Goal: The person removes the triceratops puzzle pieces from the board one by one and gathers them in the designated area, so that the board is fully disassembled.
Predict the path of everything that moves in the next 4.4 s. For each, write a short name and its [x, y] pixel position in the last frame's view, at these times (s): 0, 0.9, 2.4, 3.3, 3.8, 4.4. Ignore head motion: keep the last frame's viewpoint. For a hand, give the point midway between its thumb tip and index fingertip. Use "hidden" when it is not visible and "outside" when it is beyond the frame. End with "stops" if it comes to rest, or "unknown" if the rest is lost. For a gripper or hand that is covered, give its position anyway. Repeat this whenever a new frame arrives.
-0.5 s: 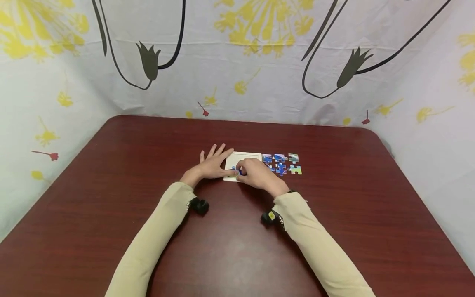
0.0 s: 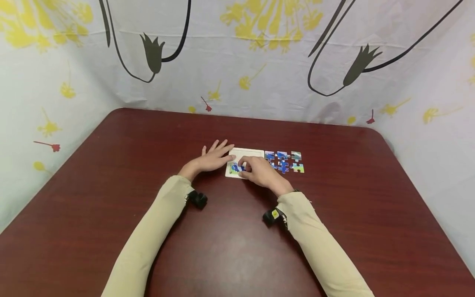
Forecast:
green and blue corner puzzle piece: [233, 169] [235, 170] [234, 168] [277, 172] [271, 179] [271, 178]
right hand: [243, 170] [243, 170] [241, 168] [285, 174] [279, 180] [277, 181]

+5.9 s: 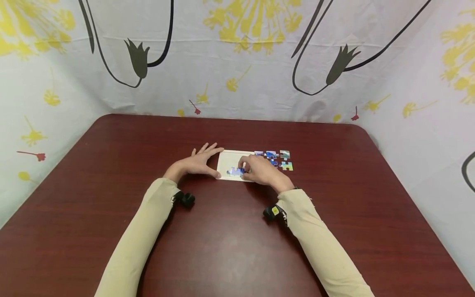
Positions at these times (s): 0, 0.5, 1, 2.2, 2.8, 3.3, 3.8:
mostly blue edge puzzle piece: [236, 172] [236, 171] [246, 163] [276, 177] hidden hidden hidden
right hand: [244, 172] [245, 171] [256, 164] [285, 175] [252, 173] [252, 174] [255, 170]

